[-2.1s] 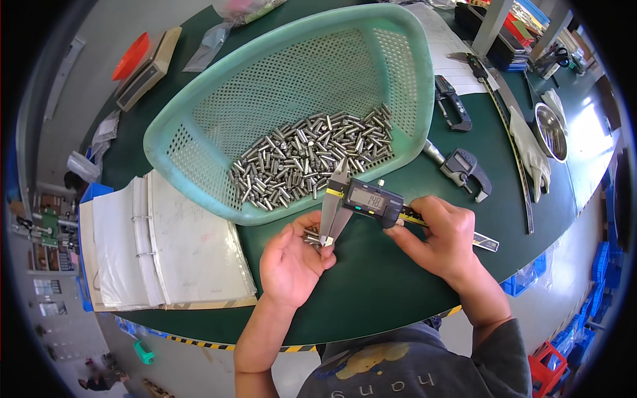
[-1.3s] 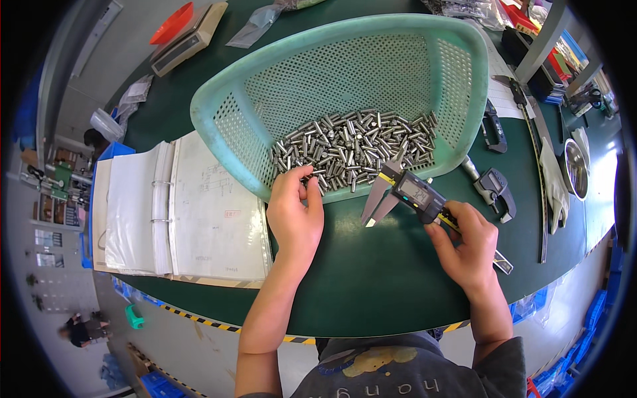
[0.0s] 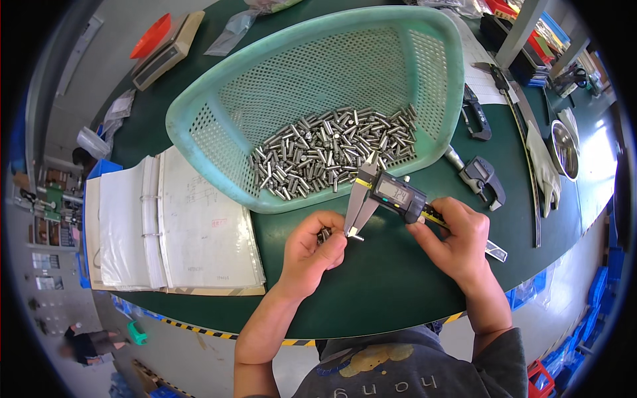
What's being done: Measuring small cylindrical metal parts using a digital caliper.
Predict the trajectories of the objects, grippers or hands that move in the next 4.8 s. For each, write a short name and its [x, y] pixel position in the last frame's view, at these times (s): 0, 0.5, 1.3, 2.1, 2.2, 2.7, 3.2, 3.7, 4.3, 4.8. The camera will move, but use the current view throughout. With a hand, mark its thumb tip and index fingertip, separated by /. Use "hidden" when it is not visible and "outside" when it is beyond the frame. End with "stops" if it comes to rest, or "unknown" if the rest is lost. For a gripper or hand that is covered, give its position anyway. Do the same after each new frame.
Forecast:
digital caliper: [399, 197] [396, 200] [401, 195] [398, 200] [399, 199] [389, 210] [404, 195] [403, 194] [398, 196] [424, 177]
handful of small steel pins: [325, 236] [340, 236] hidden [325, 239] [326, 238] [350, 250] hidden hidden hidden [296, 183]
left hand: [339, 234]/[345, 230] [320, 211]/[349, 210] [308, 187]/[301, 184] [355, 248]/[340, 241] [355, 251]/[340, 240] [333, 217]/[367, 229] [296, 192]/[297, 180] [290, 191]/[295, 179] [300, 192]/[300, 180] [303, 163]/[310, 153]
right hand: [411, 226]/[433, 211] [411, 227]/[426, 206] [414, 222]/[428, 205] [413, 229]/[431, 213] [414, 229]/[433, 215] [406, 233]/[423, 215] [416, 223]/[430, 206] [415, 223]/[430, 205] [414, 224]/[428, 207] [435, 208]/[450, 193]

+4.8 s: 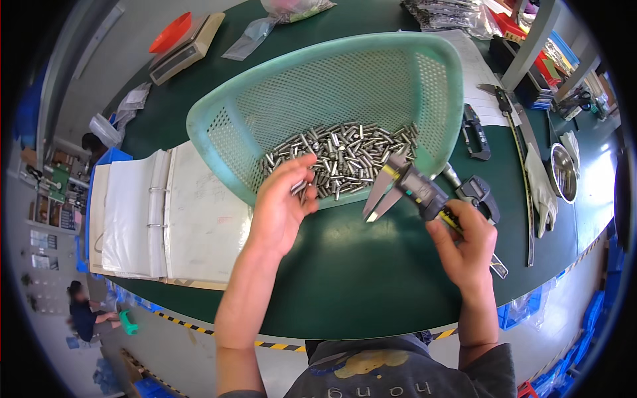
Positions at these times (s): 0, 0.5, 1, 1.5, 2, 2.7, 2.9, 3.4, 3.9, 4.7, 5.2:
digital caliper: [422, 192] [485, 168] [453, 175] [416, 191] [413, 199] [403, 208] [404, 210] [391, 219] [392, 216] [385, 208] [379, 236]
single small steel pin: hidden hidden hidden [316, 185] [335, 213] [343, 236] [344, 240] [333, 248] [338, 242] [329, 235] hidden
left hand: [309, 170]/[317, 161] [409, 105]/[419, 112] [280, 199]/[273, 202] [320, 204]/[320, 198] [324, 213]/[330, 208] [332, 236]/[342, 229] [332, 240]/[340, 232] [318, 246]/[334, 233] [333, 245]/[336, 235] [322, 235]/[324, 229] [299, 215]/[296, 207]
right hand: [431, 222]/[447, 208] [479, 204]/[492, 195] [454, 209]/[469, 200] [426, 220]/[438, 208] [421, 226]/[431, 207] [409, 236]/[425, 221] [409, 238]/[428, 225] [402, 244]/[425, 230] [400, 243]/[422, 222] [396, 235]/[412, 217] [399, 256]/[408, 229]

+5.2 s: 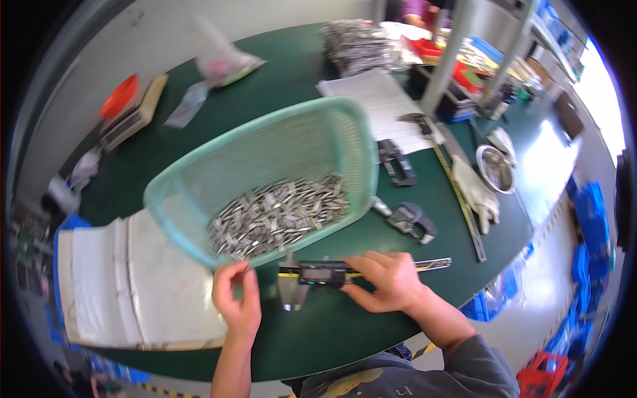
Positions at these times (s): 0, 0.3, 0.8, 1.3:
left hand: [250, 270]/[246, 263] [220, 229]/[215, 228] [309, 293]/[300, 286] [297, 278]/[286, 267]
right hand: [346, 287]/[348, 262] [345, 296]/[342, 271] [350, 285]/[342, 252] [353, 275]/[342, 239]

